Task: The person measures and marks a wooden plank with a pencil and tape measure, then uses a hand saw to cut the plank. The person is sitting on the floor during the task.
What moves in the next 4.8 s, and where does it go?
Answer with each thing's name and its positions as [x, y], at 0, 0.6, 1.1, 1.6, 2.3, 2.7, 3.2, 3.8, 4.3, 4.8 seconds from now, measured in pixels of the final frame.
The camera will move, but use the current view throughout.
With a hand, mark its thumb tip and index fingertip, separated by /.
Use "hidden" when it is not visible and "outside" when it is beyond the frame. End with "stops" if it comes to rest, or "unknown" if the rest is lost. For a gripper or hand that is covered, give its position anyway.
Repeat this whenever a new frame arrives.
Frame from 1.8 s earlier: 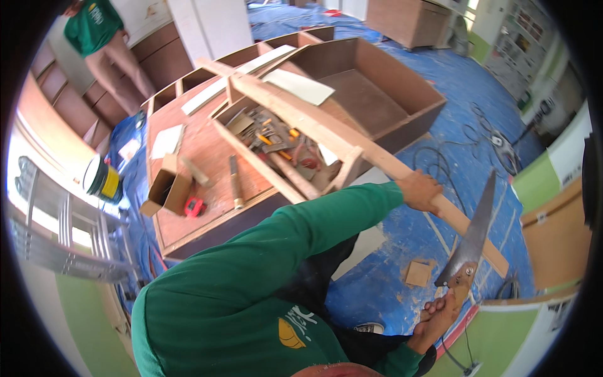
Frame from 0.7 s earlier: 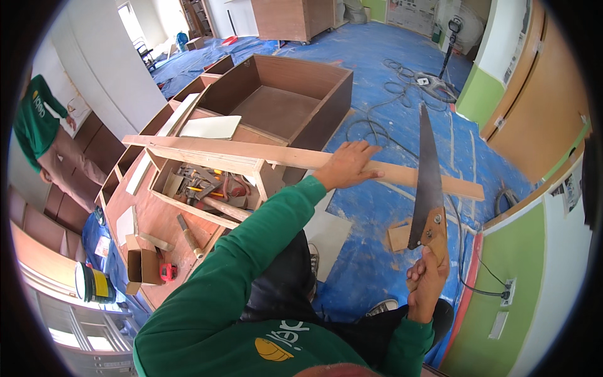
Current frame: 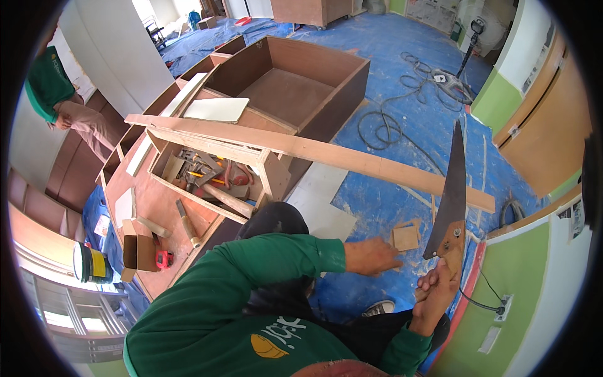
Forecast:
hand saw with wooden handle: [451, 212] [445, 203] [442, 202] [442, 200] [445, 203] [453, 205] [470, 227] [488, 250] [483, 263] [506, 237]
left hand: [378, 272]/[401, 260] [363, 271]/[376, 255] [368, 270]/[375, 256] [367, 269]/[374, 255] [366, 270]/[374, 255] [362, 269]/[373, 253] [364, 275]/[378, 259] [377, 319]/[393, 309] [365, 308]/[374, 300] [350, 311]/[359, 306]
right hand: [444, 259]/[446, 253] [441, 260]/[439, 261] [441, 258]/[440, 258] [441, 260]/[440, 258] [443, 261]/[440, 262] [446, 269]/[446, 264] [447, 307]/[458, 290] [447, 320]/[463, 309] [440, 329]/[454, 319] [474, 319]/[487, 304]

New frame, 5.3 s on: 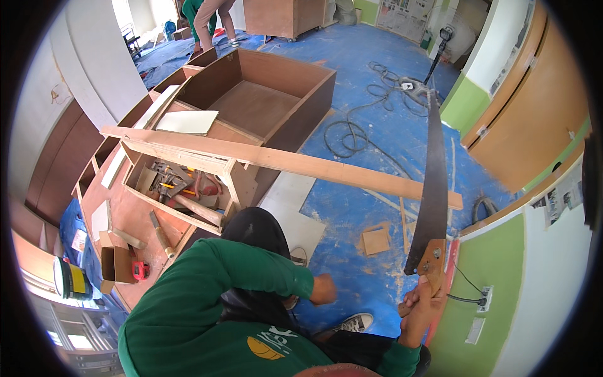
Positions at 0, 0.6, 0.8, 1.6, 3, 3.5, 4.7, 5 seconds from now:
hand saw with wooden handle: [433, 209] [434, 225] [430, 227] [381, 239] [342, 262] [348, 170] [345, 163] [338, 245]
long thin wooden plank: [278, 159] [278, 159] [278, 159] [287, 150] [273, 148] [271, 146] stops
left hand: [312, 302]/[319, 297] [312, 303]/[318, 297] [317, 300]/[325, 292] [333, 175]/[330, 147] [345, 154]/[331, 153] [343, 147]/[326, 150] [344, 143]/[330, 148] [342, 141]/[328, 147]
right hand: [423, 278]/[430, 268] [425, 286]/[432, 276] [419, 285]/[425, 276] [367, 305]/[375, 289] [327, 320]/[343, 306] [339, 218]/[349, 209] [342, 208]/[351, 199] [326, 302]/[340, 289]

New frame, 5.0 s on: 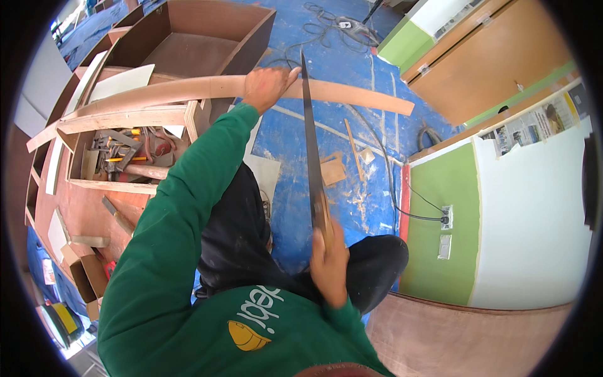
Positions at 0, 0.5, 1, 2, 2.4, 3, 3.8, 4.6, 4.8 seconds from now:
hand saw with wooden handle: [315, 174] [304, 102] [305, 90] [315, 190] [301, 117] [302, 103] [300, 81] stops
left hand: [297, 74]/[280, 81] [294, 70]/[275, 81] [292, 72]/[284, 74] [287, 74]/[287, 66] [289, 69]/[276, 75] [292, 70]/[276, 80] [297, 69]/[284, 75] [368, 344]/[393, 341] [348, 310]/[368, 303]
right hand: [317, 235]/[326, 219] [305, 151]/[312, 141] [307, 124]/[312, 121] [318, 251]/[327, 236] [304, 162]/[313, 152] [306, 149]/[310, 142] [306, 120]/[308, 118] [291, 129]/[300, 116] [294, 132]/[304, 118]

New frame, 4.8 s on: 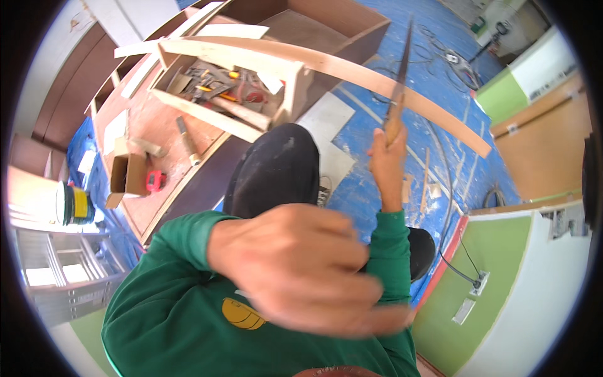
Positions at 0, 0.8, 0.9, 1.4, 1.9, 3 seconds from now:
left hand: [365, 299]/[389, 299] [411, 99]/[391, 92] [412, 104]/[393, 94] [410, 109]/[393, 98] [410, 110]/[395, 95] [166, 105]/[154, 106]
right hand: [381, 129]/[394, 121] [377, 143]/[394, 127] [378, 146]/[393, 128] [375, 147]/[391, 128] [374, 149]/[391, 131] [381, 141]/[397, 127]

